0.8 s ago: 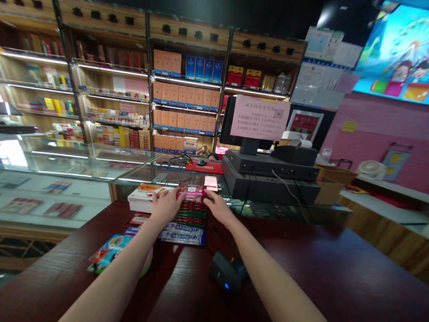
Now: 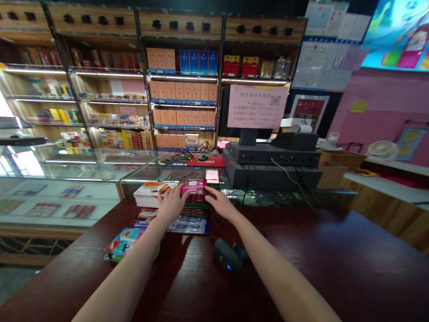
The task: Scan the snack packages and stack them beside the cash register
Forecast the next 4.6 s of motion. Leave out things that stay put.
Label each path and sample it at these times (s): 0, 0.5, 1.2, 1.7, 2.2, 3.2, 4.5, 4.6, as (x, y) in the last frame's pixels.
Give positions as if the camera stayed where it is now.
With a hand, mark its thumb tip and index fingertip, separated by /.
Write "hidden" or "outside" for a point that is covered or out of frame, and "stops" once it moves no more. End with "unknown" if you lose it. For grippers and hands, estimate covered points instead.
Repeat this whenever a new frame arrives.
pink and brown chocolate packet: (193, 186) (196, 188) (208, 202) (223, 209) (223, 212) (227, 214) (225, 223) (224, 224)
left hand: (186, 193)/(184, 185) (185, 188)/(184, 184) (191, 203)/(191, 193) (207, 218)/(206, 203) (208, 222)/(206, 205) (210, 227)/(207, 207) (211, 231)/(208, 202) (210, 229)/(207, 201)
right hand: (205, 198)/(203, 187) (205, 197)/(202, 186) (223, 205)/(219, 193) (240, 215)/(236, 204) (240, 222)/(234, 209) (242, 225)/(239, 208) (235, 216)/(234, 217) (233, 217)/(233, 217)

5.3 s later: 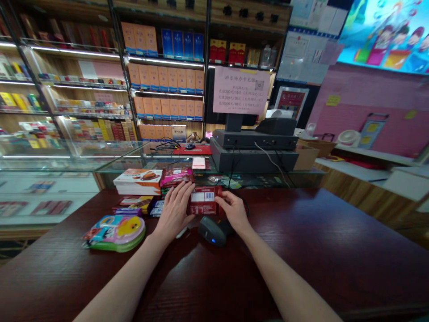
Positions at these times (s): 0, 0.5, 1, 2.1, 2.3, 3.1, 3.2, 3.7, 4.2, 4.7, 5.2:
pink and brown chocolate packet: (204, 200) (199, 199) (195, 197) (189, 194) (189, 195) (189, 194) (189, 193) (189, 194) (190, 193) (195, 195) (205, 199)
black handheld barcode scanner: (214, 232) (214, 232) (214, 232) (215, 222) (217, 215) (220, 207) (221, 208) (213, 224) (210, 232) stops
left hand: (192, 210)/(196, 185) (188, 210)/(192, 185) (186, 209)/(187, 185) (180, 206)/(180, 181) (180, 206)/(180, 181) (179, 206)/(180, 181) (179, 206)/(180, 181) (180, 205)/(180, 181) (182, 205)/(181, 180) (186, 205)/(186, 181) (193, 210)/(198, 187)
right hand: (215, 198)/(214, 198) (219, 196)/(214, 190) (223, 200)/(219, 195) (229, 230)/(214, 206) (228, 222)/(220, 198) (229, 219)/(226, 192) (230, 219)/(226, 192) (222, 235)/(215, 203) (219, 244)/(209, 213) (225, 204)/(221, 195) (217, 202)/(216, 198)

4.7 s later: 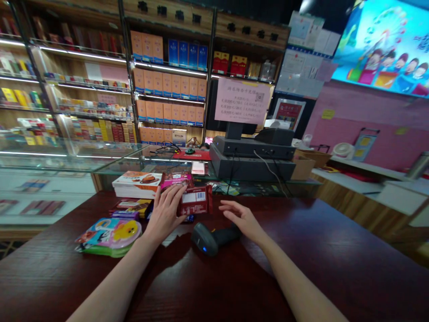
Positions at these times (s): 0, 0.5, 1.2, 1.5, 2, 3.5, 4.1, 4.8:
pink and brown chocolate packet: (195, 200) (204, 205) (213, 204) (224, 200) (242, 196) (268, 208) (264, 204) (264, 205)
left hand: (185, 211)/(187, 186) (191, 216)/(198, 192) (196, 211)/(203, 191) (203, 197)/(210, 187) (222, 197)/(225, 199) (258, 212)/(259, 214) (255, 212)/(257, 208) (246, 206)/(245, 197)
right hand: (225, 211)/(220, 202) (217, 208)/(215, 204) (226, 202)/(226, 207) (235, 197)/(232, 202) (254, 206)/(252, 191) (273, 217)/(266, 204) (265, 211)/(262, 202) (264, 210)/(260, 198)

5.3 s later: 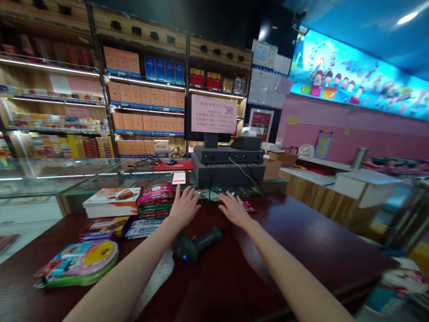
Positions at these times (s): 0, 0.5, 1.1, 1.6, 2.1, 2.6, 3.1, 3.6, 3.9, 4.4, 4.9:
pink and brown chocolate packet: (156, 192) (156, 192) (156, 192) (154, 193) (155, 192) (160, 193) (170, 193) (181, 196) (183, 199) (184, 199) (184, 204)
left hand: (200, 205)/(201, 195) (170, 203)/(170, 193) (148, 203)/(147, 193) (144, 205)/(143, 196) (144, 205)/(146, 197) (151, 204)/(154, 190) (157, 204)/(162, 191) (167, 209)/(170, 196) (168, 211)/(171, 198) (170, 213)/(169, 199) (171, 214)/(168, 197)
right hand: (220, 206)/(216, 196) (196, 202)/(193, 192) (174, 202)/(172, 192) (166, 200)/(167, 191) (165, 200)/(167, 191) (171, 197)/(171, 191) (182, 199)/(179, 194) (192, 206)/(190, 199) (196, 213)/(192, 202) (201, 209)/(195, 202) (199, 206)/(199, 208)

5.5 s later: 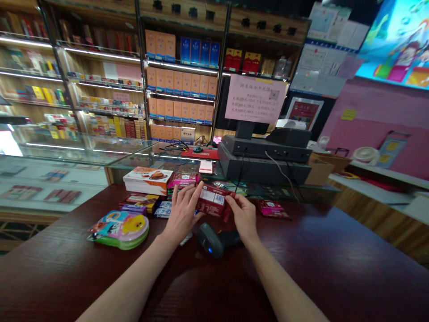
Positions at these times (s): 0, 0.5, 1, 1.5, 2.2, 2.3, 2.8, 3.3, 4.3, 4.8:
pink and brown chocolate packet: (212, 201) (210, 204) (208, 203) (193, 193) (189, 191) (189, 191) (189, 192) (189, 192) (192, 193) (206, 199)
black handheld barcode scanner: (214, 240) (214, 240) (214, 240) (214, 240) (213, 227) (213, 220) (215, 211) (214, 217) (208, 235) (207, 234)
left hand: (202, 210)/(202, 183) (199, 211)/(204, 185) (196, 210)/(202, 186) (185, 203)/(186, 179) (181, 202)/(182, 178) (181, 201)/(182, 178) (179, 202)/(182, 178) (180, 203)/(183, 177) (184, 202)/(185, 179) (198, 208)/(200, 182)
right hand: (228, 196)/(226, 200) (222, 198)/(220, 201) (222, 199)/(219, 195) (227, 231)/(220, 209) (224, 240)/(213, 217) (224, 234)/(215, 209) (224, 226)/(221, 195) (225, 232)/(218, 199) (220, 245)/(211, 210) (220, 206)/(220, 193)

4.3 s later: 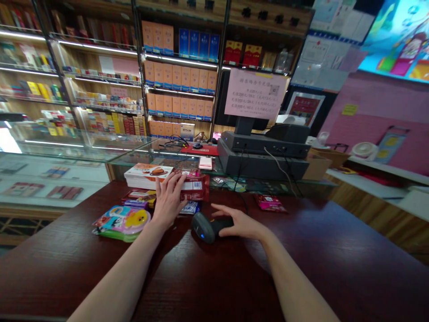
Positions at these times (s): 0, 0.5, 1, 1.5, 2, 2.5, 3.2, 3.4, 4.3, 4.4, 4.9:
pink and brown chocolate packet: (192, 188) (206, 194) (208, 194) (211, 191) (211, 192) (210, 190) (210, 186) (213, 184) (238, 183) (249, 185) (271, 191)
left hand: (185, 197)/(185, 174) (198, 202)/(200, 177) (200, 203)/(201, 178) (194, 192)/(194, 174) (196, 193)/(197, 190) (193, 195)/(196, 192) (189, 194)/(197, 184) (187, 197)/(200, 183) (222, 199)/(228, 185) (234, 201)/(240, 186) (261, 207)/(264, 192)
right hand: (219, 237)/(211, 205) (219, 200)/(220, 188) (218, 199)/(217, 195) (221, 195)/(221, 192) (225, 194)/(223, 192) (220, 199)/(221, 188) (218, 199)/(223, 185) (222, 198)/(227, 183) (246, 197)/(248, 181) (257, 198)/(258, 183) (281, 204)/(281, 189)

